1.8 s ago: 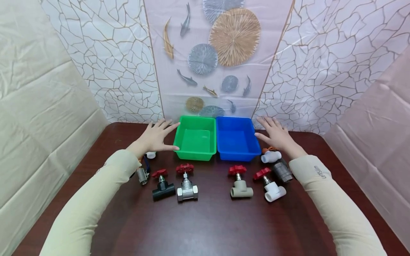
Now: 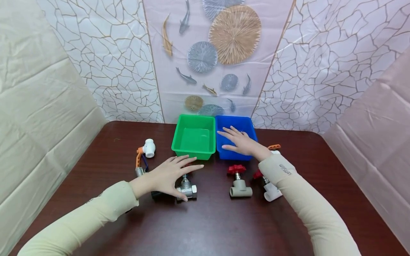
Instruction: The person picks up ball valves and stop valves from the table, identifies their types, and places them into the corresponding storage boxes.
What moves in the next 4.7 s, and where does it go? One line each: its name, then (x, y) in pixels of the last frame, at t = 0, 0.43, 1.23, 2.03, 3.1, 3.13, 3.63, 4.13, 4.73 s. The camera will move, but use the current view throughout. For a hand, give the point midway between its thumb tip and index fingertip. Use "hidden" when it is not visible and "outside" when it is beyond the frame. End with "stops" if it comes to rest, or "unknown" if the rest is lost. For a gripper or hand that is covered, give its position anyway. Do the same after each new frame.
silver metal stop valve with red handwheel: (186, 186) (186, 186) (186, 186) (188, 185) (193, 170) (193, 168) (199, 149) (199, 133) (203, 117)
left hand: (200, 181) (201, 187) (199, 188) (198, 180) (203, 167) (203, 165) (206, 143) (203, 126) (203, 113)

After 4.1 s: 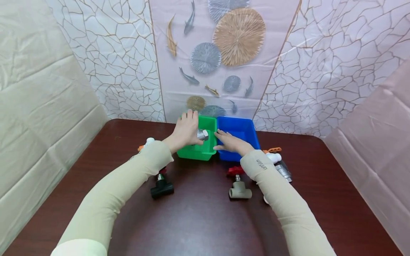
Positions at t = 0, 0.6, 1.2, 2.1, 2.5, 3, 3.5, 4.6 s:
silver metal stop valve with red handwheel: (201, 133) (205, 117) (206, 114) (207, 127) (205, 130) stops
left hand: (205, 127) (205, 113) (207, 113) (206, 125) stops

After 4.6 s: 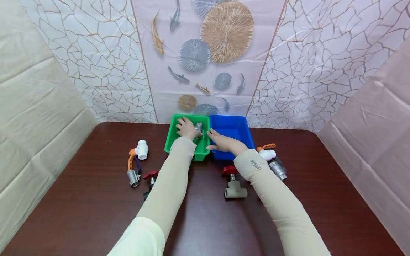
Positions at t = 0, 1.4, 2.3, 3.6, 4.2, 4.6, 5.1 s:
silver metal stop valve with red handwheel: (197, 129) (186, 132) stops
black stop valve with red handwheel: (151, 184) (151, 184) (151, 184) (151, 184) (151, 184) (151, 184) (152, 194)
left hand: (196, 124) (182, 118) (165, 126) (166, 143) stops
right hand: (211, 139) (212, 138) (207, 143) (170, 179) (159, 186) (155, 185) (158, 188)

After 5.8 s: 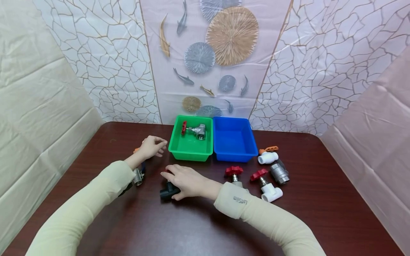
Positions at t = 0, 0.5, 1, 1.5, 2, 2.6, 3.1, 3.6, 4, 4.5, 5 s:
black stop valve with red handwheel: (170, 186) (178, 177) (183, 174) (185, 170) (191, 154) (195, 133) (193, 127) (192, 124) (190, 127) (188, 130) (188, 131)
right hand: (172, 185) (180, 176) (184, 172) (186, 168) (192, 153) (197, 132) (195, 125) (194, 122) (192, 126) (191, 129) (191, 130)

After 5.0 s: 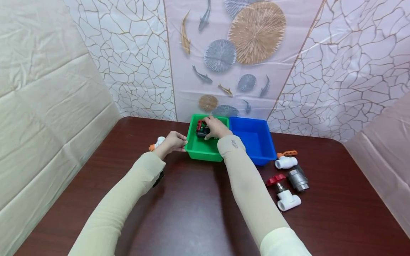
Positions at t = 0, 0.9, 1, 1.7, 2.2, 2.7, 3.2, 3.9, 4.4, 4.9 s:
right hand: (207, 129) (206, 131) (206, 131) (208, 130) (211, 129) (217, 128) (226, 130) (232, 127) (244, 125) (264, 125)

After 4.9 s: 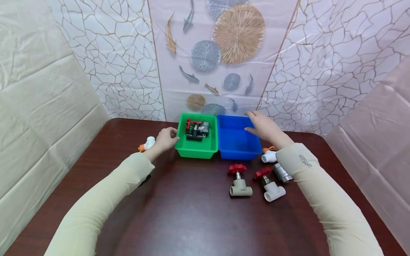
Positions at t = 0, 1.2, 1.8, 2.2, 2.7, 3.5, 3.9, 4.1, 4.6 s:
beige-grey plastic stop valve with red handwheel: (240, 183) (240, 183) (240, 183) (240, 183) (240, 183) (237, 184) (230, 184) (224, 185) (215, 181)
left hand: (183, 134) (240, 162) (254, 176) (256, 180) (251, 181) (247, 181) (243, 180) (240, 180) (231, 175)
right hand: (249, 122) (281, 132) (290, 136) (295, 138) (298, 140) (293, 141) (283, 140) (277, 140) (270, 141)

